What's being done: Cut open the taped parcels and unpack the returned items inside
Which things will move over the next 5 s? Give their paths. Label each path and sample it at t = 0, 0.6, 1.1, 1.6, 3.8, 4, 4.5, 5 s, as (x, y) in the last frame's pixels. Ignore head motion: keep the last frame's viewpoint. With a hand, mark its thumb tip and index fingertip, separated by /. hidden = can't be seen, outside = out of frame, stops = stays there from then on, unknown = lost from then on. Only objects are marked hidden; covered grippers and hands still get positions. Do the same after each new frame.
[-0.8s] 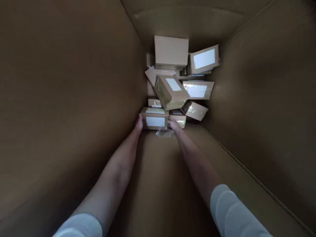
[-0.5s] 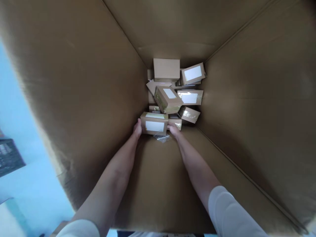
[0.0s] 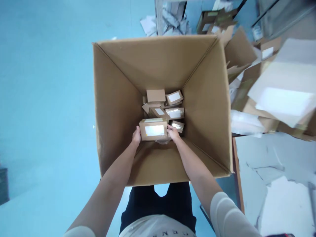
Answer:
small taped cardboard parcel with white labels: (154, 130) (176, 123) (218, 142) (287, 211) (284, 213) (285, 213) outside outside
left hand: (138, 125)/(143, 127) (143, 130)/(147, 119) (167, 145)/(176, 122) (275, 209)/(256, 159) (273, 207)/(270, 187) (277, 206)/(272, 191) (306, 219)/(297, 201) (310, 224)/(303, 202)
right hand: (167, 131)/(165, 124) (203, 137)/(201, 118) (258, 157)/(261, 131) outside (269, 231)/(281, 231) (271, 232)/(281, 229) outside outside

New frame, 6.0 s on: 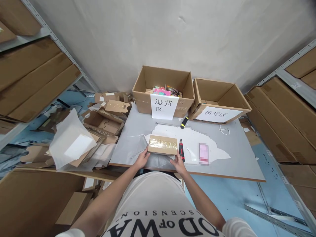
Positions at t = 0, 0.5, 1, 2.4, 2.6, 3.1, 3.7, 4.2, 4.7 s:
left hand: (151, 154)/(151, 147) (151, 154)/(151, 147) (150, 153)/(149, 144) (149, 155)/(149, 147) (150, 153)/(150, 149) (149, 153)/(150, 148) (151, 149)/(150, 143) (152, 147)/(149, 141) (157, 157)/(161, 149)
right hand: (170, 160)/(176, 149) (170, 159)/(172, 150) (175, 154)/(178, 145) (170, 159)/(173, 149) (170, 157)/(171, 150) (173, 155)/(172, 150) (177, 148)/(176, 146) (174, 147)/(174, 144) unknown

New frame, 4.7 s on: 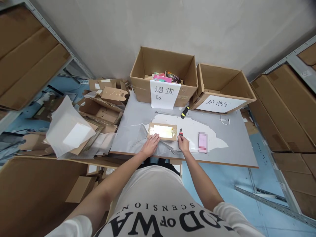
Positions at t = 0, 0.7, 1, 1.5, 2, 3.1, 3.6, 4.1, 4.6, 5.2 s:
red and black utility knife: (181, 135) (185, 136) (186, 136) (187, 129) (138, 126) (140, 124) (147, 124) (175, 131) (183, 134) (180, 141)
left hand: (157, 146)/(162, 139) (159, 145)/(161, 137) (159, 145)/(161, 137) (157, 147)/(160, 138) (155, 149)/(160, 139) (155, 149)/(161, 138) (154, 150)/(161, 138) (155, 150)/(161, 138) (155, 151)/(161, 138) (156, 142)/(157, 131)

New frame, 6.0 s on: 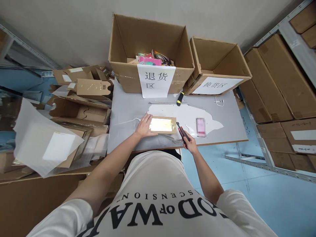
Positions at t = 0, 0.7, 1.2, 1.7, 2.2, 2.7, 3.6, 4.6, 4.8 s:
red and black utility knife: (183, 134) (184, 138) (185, 142) (181, 129) (179, 129) (178, 135) stops
left hand: (157, 135)/(153, 116) (156, 134)/(154, 116) (157, 134)/(154, 116) (157, 134)/(154, 116) (157, 134)/(154, 116) (158, 135)/(154, 116) (145, 117)/(150, 120) (146, 120)/(149, 118) (144, 106)/(150, 108)
right hand: (184, 137)/(184, 130) (186, 143)/(185, 136) (189, 146)/(188, 139) (180, 135)/(184, 129) (178, 137)/(182, 130) (174, 133)/(176, 127) (169, 133)/(165, 130) unknown

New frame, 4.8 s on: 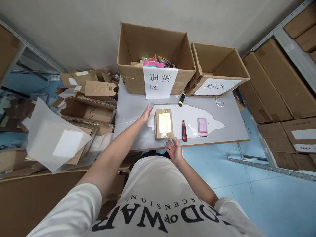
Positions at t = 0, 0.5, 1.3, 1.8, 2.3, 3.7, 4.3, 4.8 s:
left hand: (148, 105)/(154, 108) (150, 103)/(158, 110) (145, 132)/(148, 128) (150, 131)/(146, 125) (167, 141)/(165, 125) (163, 136)/(165, 125) unknown
right hand: (178, 139)/(172, 138) (179, 138)/(168, 138) (177, 121)/(175, 119) (180, 125)/(178, 122) (182, 136)/(186, 130) (186, 131)/(185, 126) (184, 134)/(185, 127) (185, 137)/(185, 129)

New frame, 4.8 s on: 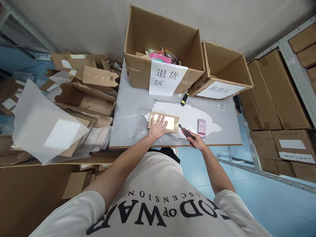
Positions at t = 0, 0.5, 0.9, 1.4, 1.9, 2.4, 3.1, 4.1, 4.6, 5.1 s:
red and black utility knife: (187, 134) (180, 147) (195, 138) (186, 129) (188, 133) (192, 138) stops
left hand: (167, 132)/(168, 122) (168, 129)/(167, 120) (166, 128)/(168, 119) (161, 131)/(167, 127) (163, 137)/(166, 127) (163, 140)/(166, 127) (163, 140)/(167, 126) (160, 132)/(162, 120) (152, 127)/(154, 111) (152, 125)/(155, 114)
right hand: (187, 138)/(186, 130) (181, 150)/(178, 143) (193, 142)/(196, 136) (182, 134)/(186, 129) (183, 123)/(186, 117) (170, 121)/(169, 113) (171, 111)/(170, 112) (169, 127)/(169, 118) (172, 125)/(169, 123) (168, 134)/(166, 127)

